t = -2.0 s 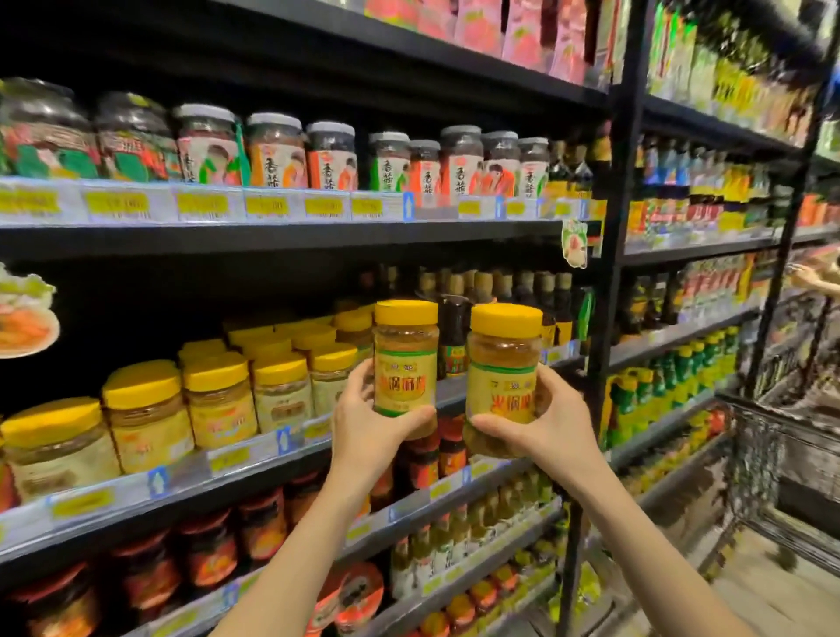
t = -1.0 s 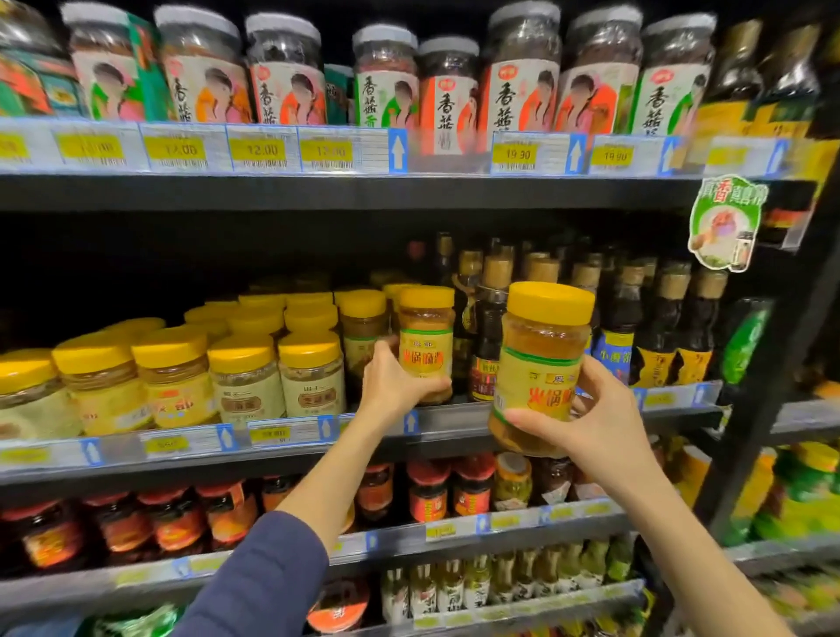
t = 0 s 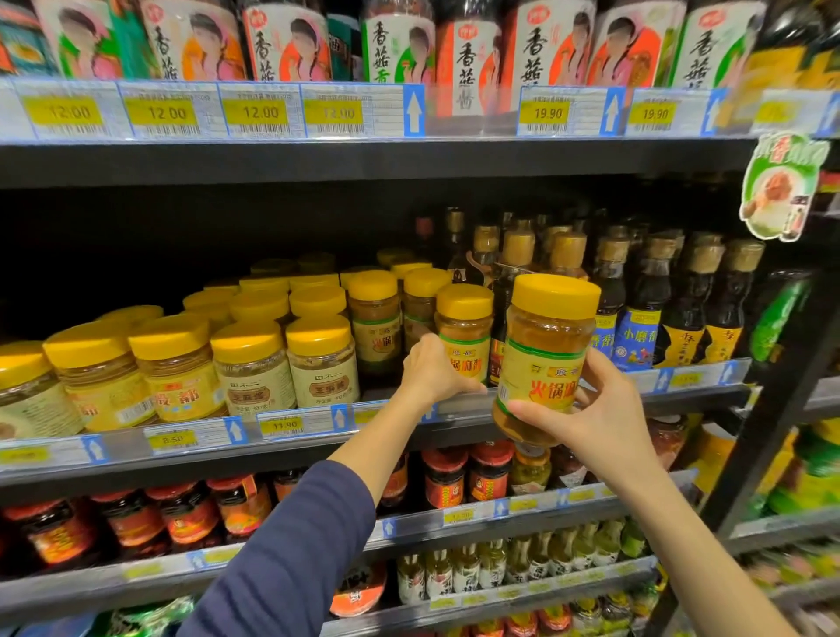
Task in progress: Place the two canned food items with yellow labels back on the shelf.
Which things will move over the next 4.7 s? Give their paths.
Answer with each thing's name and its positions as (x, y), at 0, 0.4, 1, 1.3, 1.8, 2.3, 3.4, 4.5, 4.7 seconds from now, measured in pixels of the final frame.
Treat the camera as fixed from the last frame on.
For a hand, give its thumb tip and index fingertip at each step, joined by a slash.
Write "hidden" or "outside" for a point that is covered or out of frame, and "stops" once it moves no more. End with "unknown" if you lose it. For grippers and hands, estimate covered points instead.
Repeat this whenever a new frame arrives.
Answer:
yellow-lidded sesame paste jar with yellow-green label: (545, 359) (538, 366) (460, 354) (417, 354) (404, 329) (386, 341) (384, 341) hidden hidden
left hand: (493, 386)/(446, 349) (490, 379)/(439, 350) (441, 281)/(442, 254) (438, 321)/(434, 273) (417, 289)/(413, 250) (403, 316)/(396, 267) (391, 332)/(385, 270) outside unknown
right hand: (505, 406)/(539, 343) (499, 409)/(534, 350) (427, 399)/(462, 338) (381, 393)/(424, 334) (392, 387)/(419, 315) (455, 425)/(470, 393) (460, 435)/(470, 391) outside outside

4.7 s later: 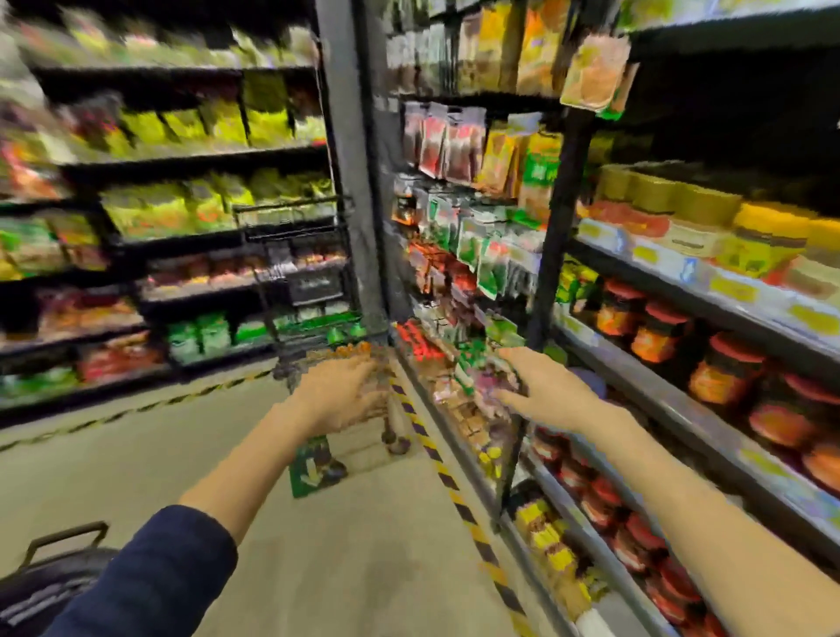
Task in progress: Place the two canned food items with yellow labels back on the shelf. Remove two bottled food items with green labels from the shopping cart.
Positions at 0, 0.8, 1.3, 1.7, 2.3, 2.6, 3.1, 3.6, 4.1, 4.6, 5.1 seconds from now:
green-label oyster sauce squeeze bottle: hidden (332, 342) (332, 342) (332, 342) (331, 342) (332, 344) (329, 344) (310, 288) (314, 207) (371, 154) (480, 161)
green-label oyster sauce squeeze bottle: hidden (354, 336) (354, 336) (354, 336) (353, 336) (357, 340) (356, 337) (339, 288) (353, 208) (414, 156) (502, 173)
left hand: (396, 390)/(387, 361) (281, 304)/(269, 287) (303, 293)/(292, 285) (319, 313)/(308, 311) (338, 342)/(315, 343) (345, 342)/(317, 342) (339, 343)/(316, 343) (325, 289)/(299, 285) (328, 217)/(300, 195) (375, 172)/(357, 138) (456, 192)/(468, 136)
right hand: (494, 389)/(498, 345) (347, 293)/(349, 276) (338, 284)/(338, 272) (332, 300)/(344, 297) (344, 336)/(357, 329) (346, 344)/(365, 330) (345, 340)/(365, 327) (325, 293)/(345, 282) (337, 219)/(363, 197) (389, 170)/(426, 143) (462, 190)/(516, 154)

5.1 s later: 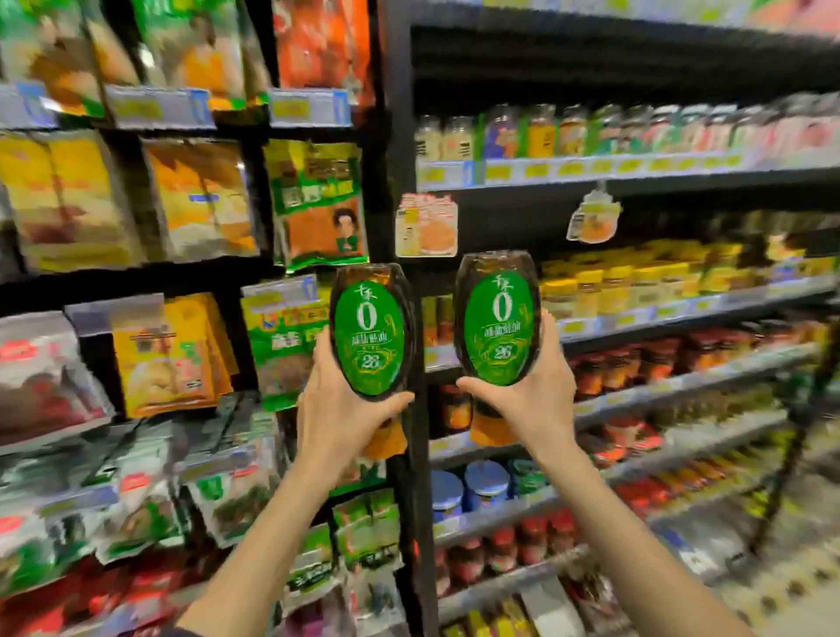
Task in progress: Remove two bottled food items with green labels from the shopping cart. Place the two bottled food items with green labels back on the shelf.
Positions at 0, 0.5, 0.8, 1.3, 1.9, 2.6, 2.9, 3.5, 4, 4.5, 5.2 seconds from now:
green-label oyster sauce squeeze bottle: (371, 345) (808, 316) outside outside outside outside outside outside outside outside outside
green-label oyster sauce squeeze bottle: (497, 335) outside outside outside outside outside outside outside stops
left hand: (414, 396)/(331, 322) (830, 383)/(731, 282) outside outside outside outside outside outside outside outside outside
right hand: (457, 383)/(534, 307) outside outside outside outside outside outside outside outside stops

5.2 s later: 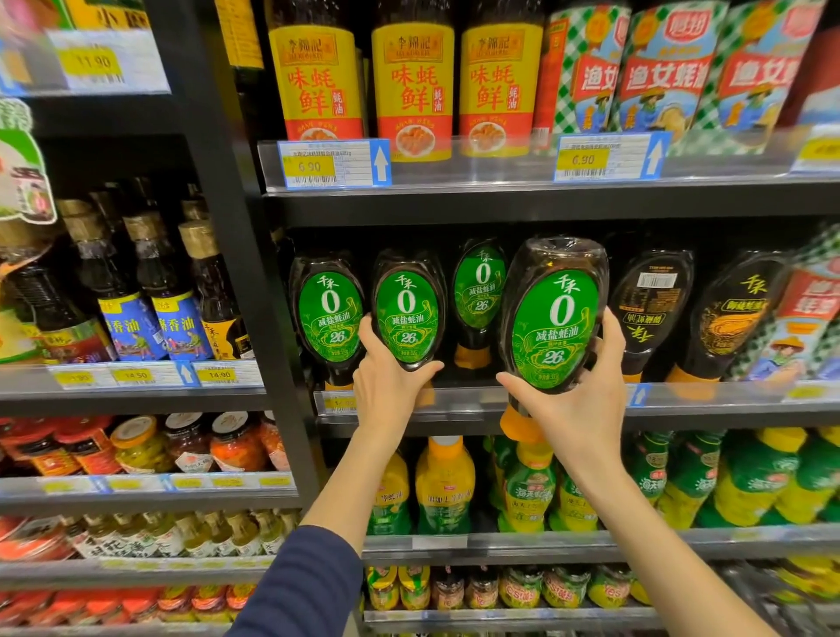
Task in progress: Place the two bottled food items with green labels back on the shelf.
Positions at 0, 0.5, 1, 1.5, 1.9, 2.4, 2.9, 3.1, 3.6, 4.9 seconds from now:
green-label oyster sauce squeeze bottle: (553, 327) (532, 313) (503, 305) (492, 297) (490, 293) (486, 311) stops
left hand: (441, 358)/(363, 315) (432, 362)/(359, 317) (485, 305)/(471, 253) (481, 278)/(464, 249) (482, 266)/(452, 235) (470, 288)/(439, 278) (468, 312)/(450, 265) (460, 341)/(445, 315) (493, 370)/(439, 345) (429, 359)/(364, 334)
right hand: (498, 375)/(596, 300) (479, 358)/(578, 290) (455, 346)/(550, 286) (447, 330)/(537, 271) (449, 323)/(537, 269) (450, 346)/(526, 298) (453, 351)/(529, 296) (478, 343)/(536, 293) (508, 279)/(493, 240) (463, 364)/(522, 314)

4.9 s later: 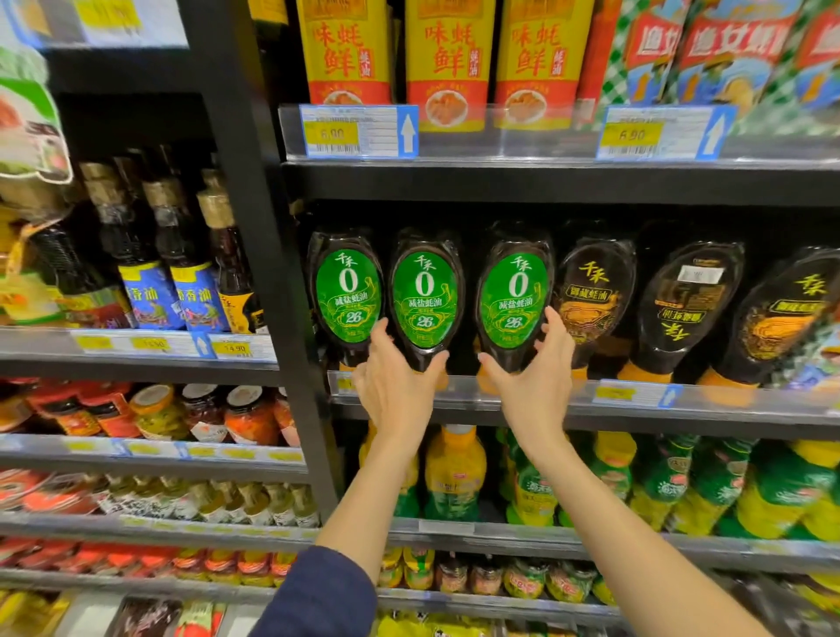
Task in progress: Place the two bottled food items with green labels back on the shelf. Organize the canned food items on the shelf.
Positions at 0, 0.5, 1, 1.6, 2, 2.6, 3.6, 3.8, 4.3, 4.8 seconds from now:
left hand: (446, 345)/(379, 316) (445, 344)/(381, 313) (446, 348)/(382, 316) (381, 406)/(341, 366) (4, 488)/outside outside outside outside outside outside/(50, 217)
right hand: (481, 352)/(547, 304) (482, 341)/(557, 299) (481, 343)/(557, 301) (423, 386)/(478, 344) (105, 442)/(171, 380) outside outside/(14, 259) outside/(31, 256) (3, 292)/(47, 266) (1, 300)/(48, 276)

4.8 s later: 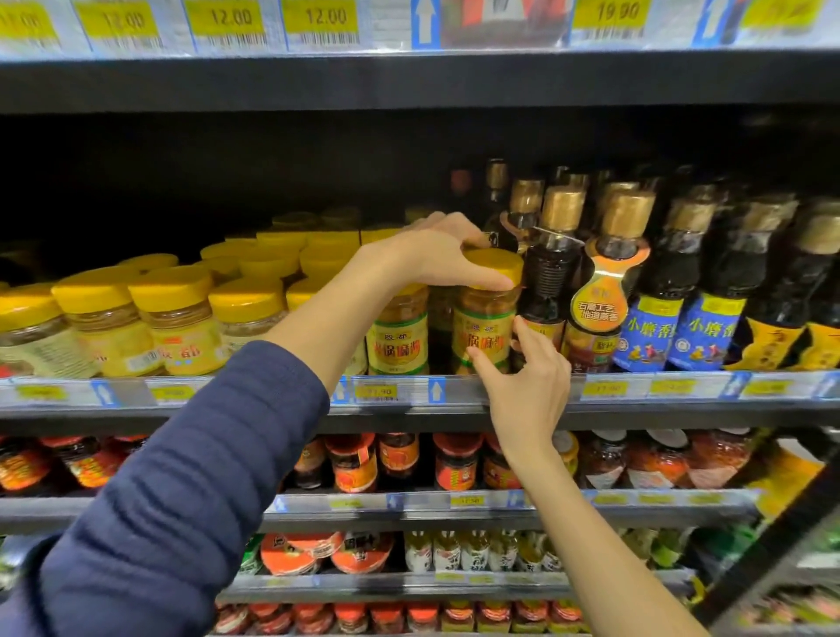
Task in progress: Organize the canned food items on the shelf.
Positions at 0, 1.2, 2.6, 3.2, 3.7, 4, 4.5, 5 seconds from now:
yellow-lidded sesame paste jar with yellow-green label: (486, 313) (474, 315) (461, 314) stops
left hand: (513, 279)/(488, 246) (446, 272)/(425, 236) (251, 315)/(255, 278) (78, 290)/(86, 269) (94, 299)/(92, 265) (99, 297)/(89, 269) (110, 296)/(87, 273) (67, 314)/(70, 272)
right hand: (471, 344)/(517, 313) (461, 350)/(506, 316) (305, 310)/(326, 290) (202, 286)/(221, 244) (151, 309)/(200, 259) (157, 307)/(199, 267) (163, 304)/(191, 262) (182, 307)/(206, 261)

